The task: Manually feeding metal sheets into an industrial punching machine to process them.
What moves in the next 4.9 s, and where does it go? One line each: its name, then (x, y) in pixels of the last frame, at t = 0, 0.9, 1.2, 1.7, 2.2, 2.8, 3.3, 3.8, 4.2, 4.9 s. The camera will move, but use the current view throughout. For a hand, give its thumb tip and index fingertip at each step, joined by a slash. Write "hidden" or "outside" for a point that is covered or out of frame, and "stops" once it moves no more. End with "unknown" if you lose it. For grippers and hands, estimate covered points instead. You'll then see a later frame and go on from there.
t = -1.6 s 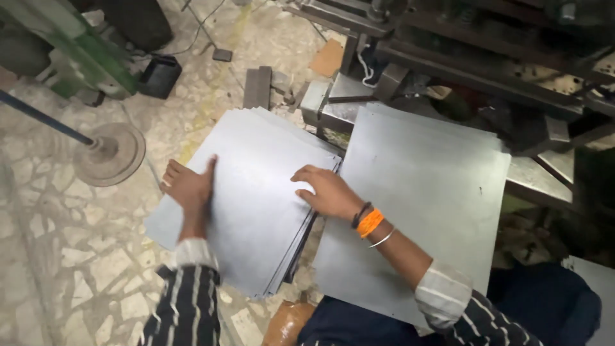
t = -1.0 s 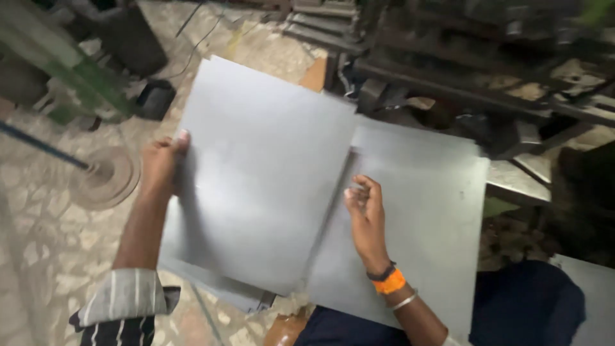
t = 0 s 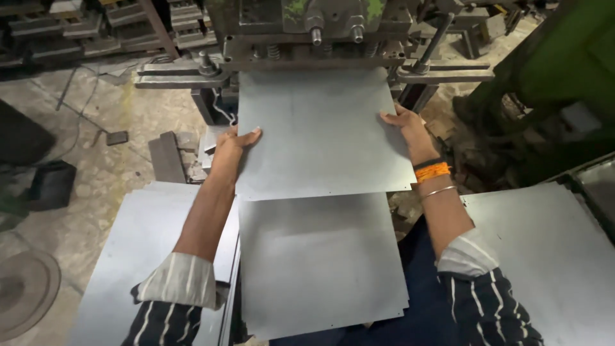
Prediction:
grey metal sheet: (319, 130) (318, 139) (318, 138) (322, 224) (308, 231) stops
grey metal sheet: (154, 264) (154, 264) (154, 264) (154, 264) (154, 264) (163, 280) (168, 217) (314, 184) (311, 141) (313, 147)
left hand: (261, 132)/(253, 124) (256, 134)/(253, 131) (258, 133)/(252, 130) (260, 243)/(250, 222) (189, 225)/(176, 214) (88, 255)/(80, 283) (79, 208)/(80, 223) (260, 200)/(246, 167) (257, 142)/(250, 131) (261, 140)/(251, 131)
right hand: (379, 114)/(381, 106) (380, 116)/(381, 110) (379, 114)/(380, 103) (386, 214)/(384, 189) (310, 201)/(304, 182) (189, 279)/(195, 267) (267, 220)/(258, 210) (381, 196)/(386, 173) (376, 131)/(380, 121) (376, 134)/(379, 120)

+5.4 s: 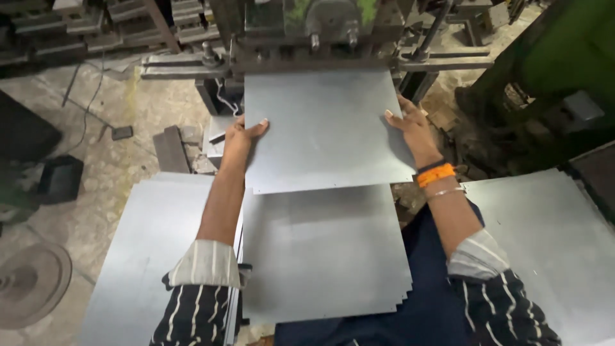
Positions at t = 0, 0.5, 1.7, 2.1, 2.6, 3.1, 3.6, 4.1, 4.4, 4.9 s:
grey metal sheet: (324, 125) (321, 214) (319, 252) stops
grey metal sheet: (154, 259) (154, 259) (109, 268) (169, 206) (322, 170) (324, 128) (322, 127) (320, 126) (321, 128) (325, 199)
left hand: (269, 124)/(258, 115) (268, 232)/(256, 220) (36, 255)/(16, 267) (81, 199)/(82, 210) (265, 193)/(259, 170) (263, 127)/(254, 116) (260, 125)/(254, 115) (261, 120)/(254, 113) (262, 120)/(255, 112) (265, 216)/(255, 197)
right hand: (388, 114)/(394, 97) (387, 216)/(391, 193) (189, 231)/(179, 217) (261, 212)/(264, 201) (394, 165)/(412, 177) (384, 104)/(385, 98) (381, 107)/(384, 103) (376, 103)/(376, 96) (376, 100)/(379, 93) (387, 190)/(388, 173)

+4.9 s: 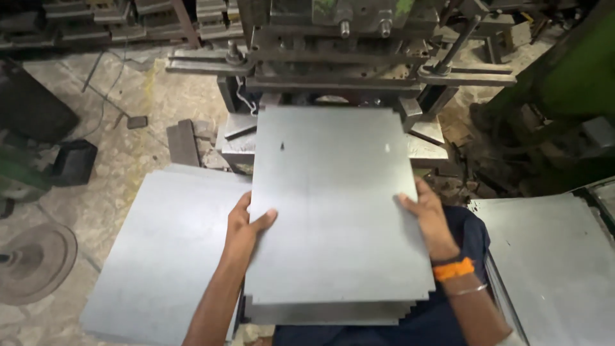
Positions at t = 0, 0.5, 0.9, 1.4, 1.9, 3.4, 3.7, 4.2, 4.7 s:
grey metal sheet: (334, 200) (320, 221) stops
grey metal sheet: (168, 255) (168, 255) (168, 255) (168, 255) (142, 267) (335, 181) (334, 152) (332, 141) (328, 141)
left hand: (273, 214)/(263, 194) (203, 208)/(196, 200) (153, 226)/(137, 215) (112, 225)/(93, 246) (122, 225)/(83, 236) (263, 187)/(256, 159) (260, 144)/(259, 136) (271, 129)/(261, 118) (270, 127)/(261, 117)
right hand: (401, 195)/(402, 176) (343, 192)/(347, 169) (198, 242)/(178, 231) (202, 241)/(184, 229) (205, 239)/(186, 230) (410, 177)/(413, 163) (404, 139)/(406, 128) (403, 118)/(403, 109) (400, 117)/(399, 110)

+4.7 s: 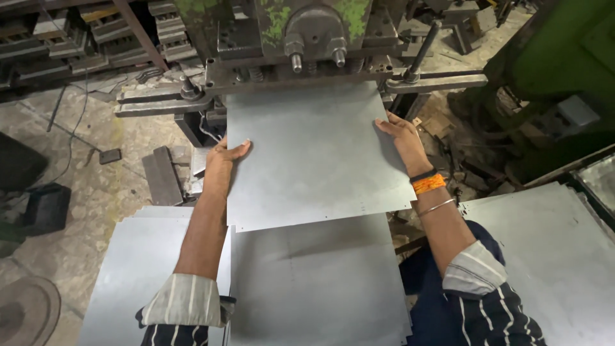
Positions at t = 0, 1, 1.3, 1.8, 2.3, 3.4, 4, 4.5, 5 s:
grey metal sheet: (311, 151) (321, 238) (319, 292) stops
grey metal sheet: (154, 281) (154, 281) (154, 281) (156, 313) (94, 319) (313, 178) (312, 154) (308, 154) (311, 149)
left hand: (254, 143)/(245, 135) (261, 246)/(248, 230) (183, 230)/(179, 229) (99, 284)/(62, 311) (10, 305)/(10, 329) (254, 194)/(249, 171) (255, 150)/(246, 140) (249, 150)/(242, 143) (256, 140)/(248, 135)
right hand: (377, 121)/(376, 115) (389, 216)/(390, 195) (372, 179)/(367, 163) (199, 290)/(196, 281) (211, 289)/(218, 264) (374, 156)/(380, 147) (367, 131)/(367, 117) (370, 133)/(370, 122) (364, 124)/(367, 113)

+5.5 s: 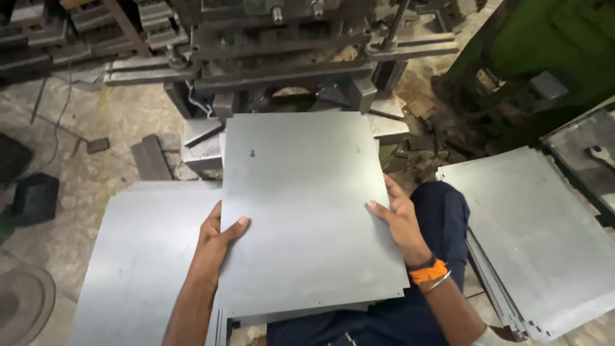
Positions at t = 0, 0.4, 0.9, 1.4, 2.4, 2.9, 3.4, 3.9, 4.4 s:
grey metal sheet: (144, 264) (144, 264) (144, 264) (144, 264) (144, 264) (145, 281) (133, 251) (280, 176) (295, 113)
left hand: (248, 222)/(237, 199) (248, 198)/(215, 187) (264, 219)/(227, 196) (297, 155)/(275, 125) (226, 163)/(202, 145) (64, 262)/(40, 288) (15, 240)/(20, 251) (211, 180)/(211, 177) (241, 120)/(228, 110)
right hand: (370, 202)/(378, 175) (369, 169)/(387, 161) (340, 157)/(369, 136) (322, 269)/(330, 235) (257, 233)/(250, 217) (178, 245)/(175, 231) (193, 204)/(205, 173) (350, 166)/(353, 144) (352, 84)/(356, 75)

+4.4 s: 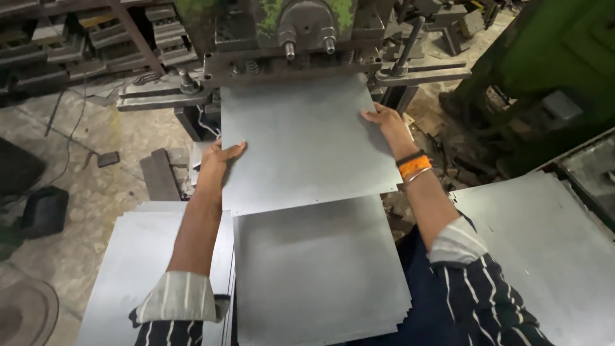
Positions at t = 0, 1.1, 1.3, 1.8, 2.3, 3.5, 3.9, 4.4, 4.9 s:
grey metal sheet: (304, 142) (301, 152) (295, 148) (297, 272) stops
grey metal sheet: (149, 279) (149, 279) (149, 279) (149, 279) (137, 294) (312, 157) (299, 144) stops
left hand: (251, 147)/(240, 136) (246, 152)/(235, 139) (239, 150)/(229, 140) (223, 229)/(194, 195) (63, 281)/(48, 307) (241, 178)/(239, 166) (247, 153)/(238, 145) (240, 151)/(232, 147) (241, 156)/(233, 148)
right hand: (359, 114)/(364, 106) (358, 120)/(361, 113) (357, 113)/(362, 100) (365, 196)/(374, 167) (219, 250)/(206, 234) (374, 145)/(380, 134) (360, 123)/(363, 115) (361, 124)/(362, 114) (357, 127)/(363, 107)

